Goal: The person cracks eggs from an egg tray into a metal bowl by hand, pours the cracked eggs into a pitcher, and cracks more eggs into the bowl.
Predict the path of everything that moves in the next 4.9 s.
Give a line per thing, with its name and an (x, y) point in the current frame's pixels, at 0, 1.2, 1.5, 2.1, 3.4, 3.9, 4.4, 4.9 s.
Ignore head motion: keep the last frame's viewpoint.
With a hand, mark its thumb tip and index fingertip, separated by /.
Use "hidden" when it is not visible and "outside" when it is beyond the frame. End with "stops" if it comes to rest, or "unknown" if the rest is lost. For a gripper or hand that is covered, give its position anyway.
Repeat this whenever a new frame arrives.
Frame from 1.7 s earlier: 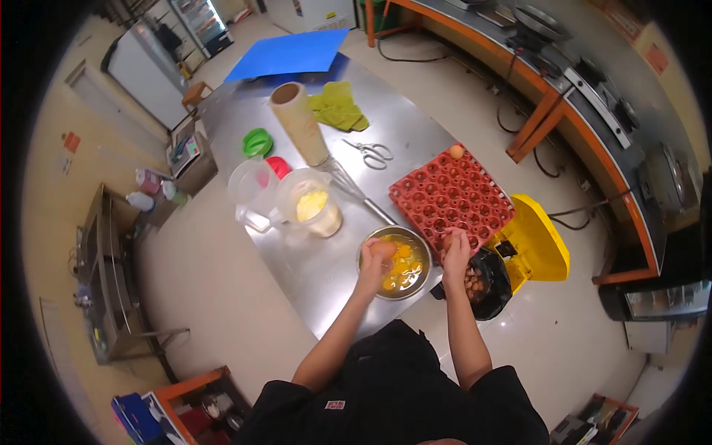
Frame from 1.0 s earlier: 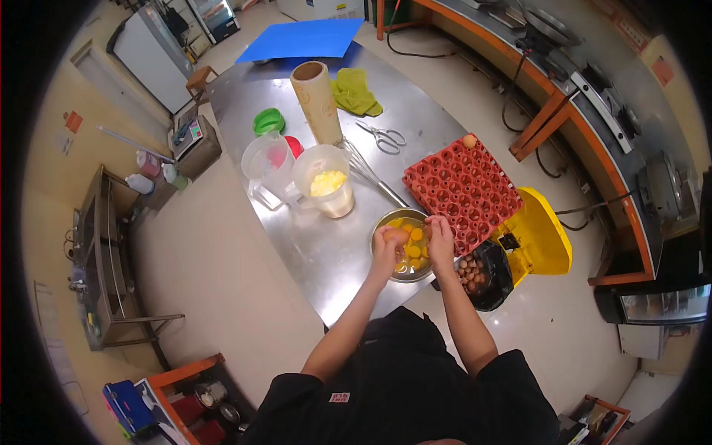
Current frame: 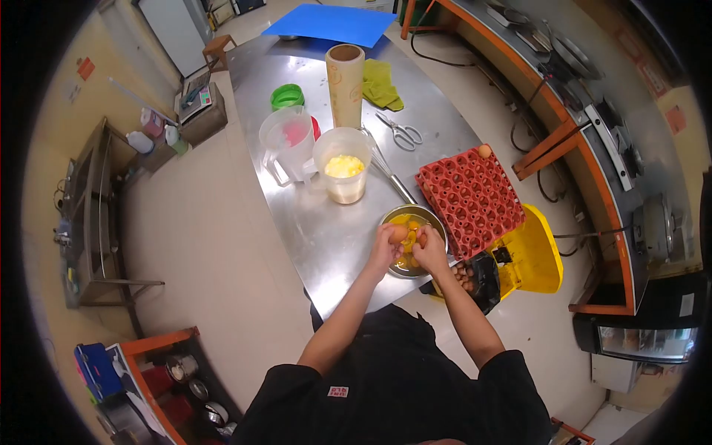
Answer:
brown egg: (398, 234) (392, 228) stops
brown egg: (422, 238) (431, 219) (470, 240) hidden hidden hidden hidden hidden
right hand: (419, 244)/(422, 235) (430, 230)/(430, 211) (469, 251)/(466, 238) (446, 244)/(443, 237) (430, 241)/(422, 235) (439, 238)/(428, 235) (432, 238)/(425, 238) (435, 241)/(432, 240)

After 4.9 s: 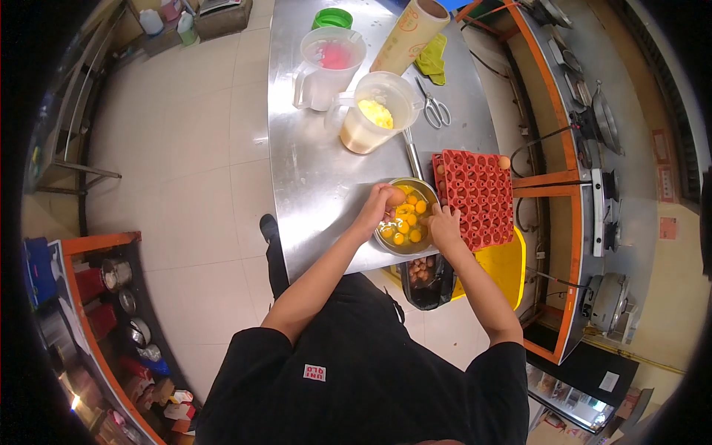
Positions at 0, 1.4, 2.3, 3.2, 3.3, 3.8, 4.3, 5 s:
brown egg: (395, 197) (397, 198) (399, 199) (400, 206) (401, 201) (414, 215) (405, 211) (400, 208)
brown egg: (504, 162) (504, 162) (504, 162) (495, 189) (471, 206) (434, 220) (439, 220) (432, 220)
left hand: (389, 190)/(392, 188) (391, 191)/(393, 189) (396, 190)/(397, 189) (398, 199)/(397, 196) (397, 196)/(397, 193) (413, 211)/(410, 205) (401, 198)/(410, 211) (401, 202)/(397, 201)
right hand: (431, 226)/(427, 224) (438, 225)/(437, 219) (502, 265)/(504, 267) (503, 190)/(501, 179) (481, 207)/(473, 195) (442, 213)/(433, 210) (435, 214)/(433, 213) (424, 222)/(430, 215)

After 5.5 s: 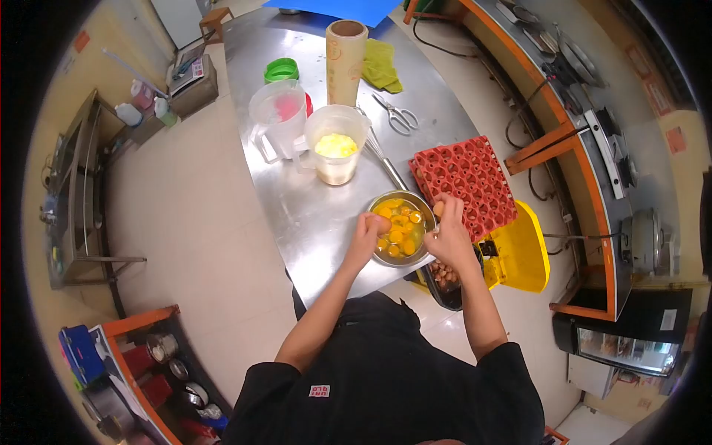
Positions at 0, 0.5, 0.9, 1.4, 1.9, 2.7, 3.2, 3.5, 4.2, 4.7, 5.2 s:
brown egg: (379, 225) (387, 225) (384, 226) (384, 226) (383, 216) (358, 214) (355, 216) (372, 213) (360, 202) (369, 203) (373, 209)
red plastic egg tray: (463, 188) (463, 188) (468, 190) (516, 194) (514, 320) hidden hidden hidden (409, 230) (414, 217) hidden
left hand: (377, 218)/(377, 219) (383, 217)/(385, 219) (378, 217)/(382, 222) (378, 216)/(384, 223) (382, 207)/(386, 216) (352, 203)/(360, 213) (350, 207)/(360, 214) (367, 202)/(375, 213) (360, 192)/(363, 200) (370, 194)/(371, 203) (371, 198)/(375, 206)
right hand: (433, 230)/(441, 197) (489, 260)/(498, 247) (482, 231)/(480, 235) (530, 239)/(531, 242) (496, 347)/(498, 347) (430, 239)/(433, 236) (451, 266)/(447, 263) (481, 260)/(479, 256) (405, 245)/(403, 245) (405, 220)/(405, 221) (424, 278)/(422, 276)

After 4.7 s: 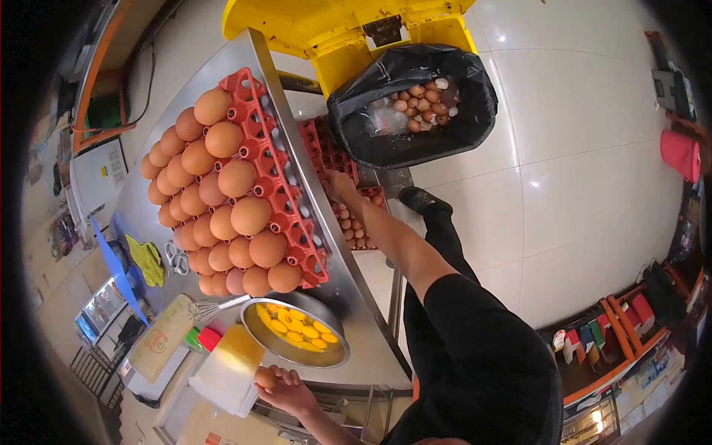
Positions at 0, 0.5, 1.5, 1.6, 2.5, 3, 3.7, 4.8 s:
brown egg: (265, 377) (267, 392) (277, 372) (275, 377) (280, 351) (275, 368) stops
brown egg: (285, 277) (285, 277) (280, 282) (269, 295) (272, 339) (270, 324) (240, 401) hidden
left hand: (253, 384)/(264, 370) (256, 399)/(264, 386) (268, 380)/(273, 365) (264, 384)/(270, 369) (273, 358)/(275, 343) (267, 375)/(270, 360) stops
right hand: (322, 183)/(326, 174) (411, 197)/(409, 191) (284, 323)/(257, 315) (262, 336)/(243, 327) (263, 370)/(260, 364) (274, 358)/(261, 354) (243, 432)/(220, 423) (257, 271)/(227, 253)

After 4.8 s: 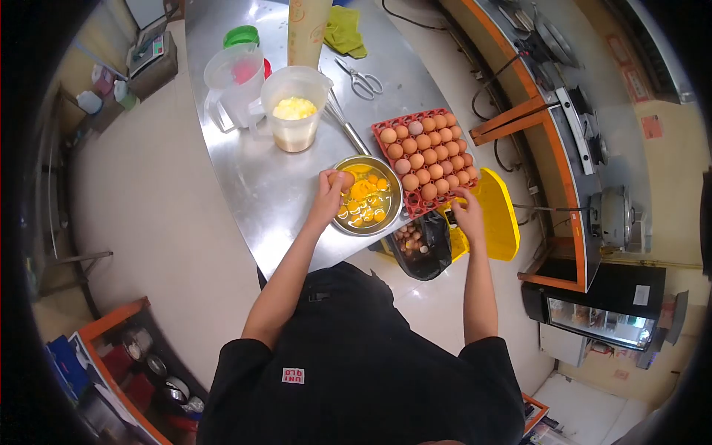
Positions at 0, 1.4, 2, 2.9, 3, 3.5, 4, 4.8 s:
brown egg: (429, 191) (381, 181) (378, 186) (382, 182) (381, 179) (392, 170) (397, 164) (450, 233)
right hand: (452, 203)/(454, 190) (381, 175)/(374, 176) (372, 196)/(374, 182) (375, 193)/(376, 170) (379, 192)/(377, 166) (383, 186)/(385, 153) (380, 182)/(383, 154) (442, 236)/(450, 224)

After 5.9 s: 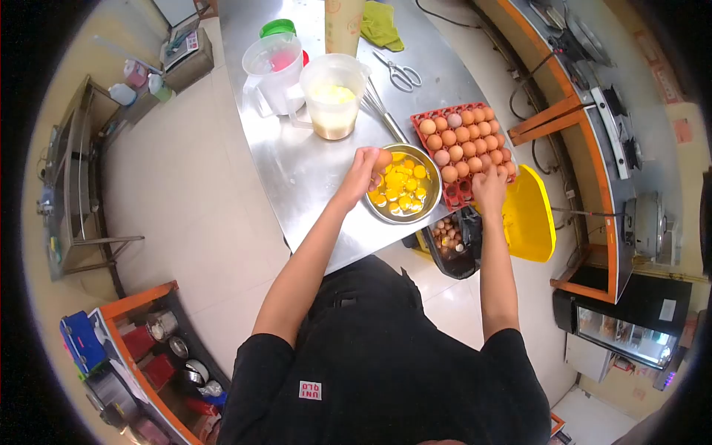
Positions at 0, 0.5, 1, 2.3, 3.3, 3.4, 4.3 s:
brown egg: (382, 158) (388, 169) (397, 171) (387, 161) (377, 160) stops
brown egg: (479, 179) (473, 173) (423, 172) (426, 179) (454, 187) (470, 200) hidden
left hand: (375, 149)/(377, 154) (383, 160)/(383, 165) (400, 166)/(394, 166) (383, 155)/(383, 157) (369, 153)/(375, 157) stops
right hand: (478, 174)/(489, 166) (477, 174)/(479, 166) (429, 166)/(416, 160) (420, 187)/(419, 163) (445, 188)/(450, 173) (461, 203)/(467, 185) (464, 199)/(461, 190)

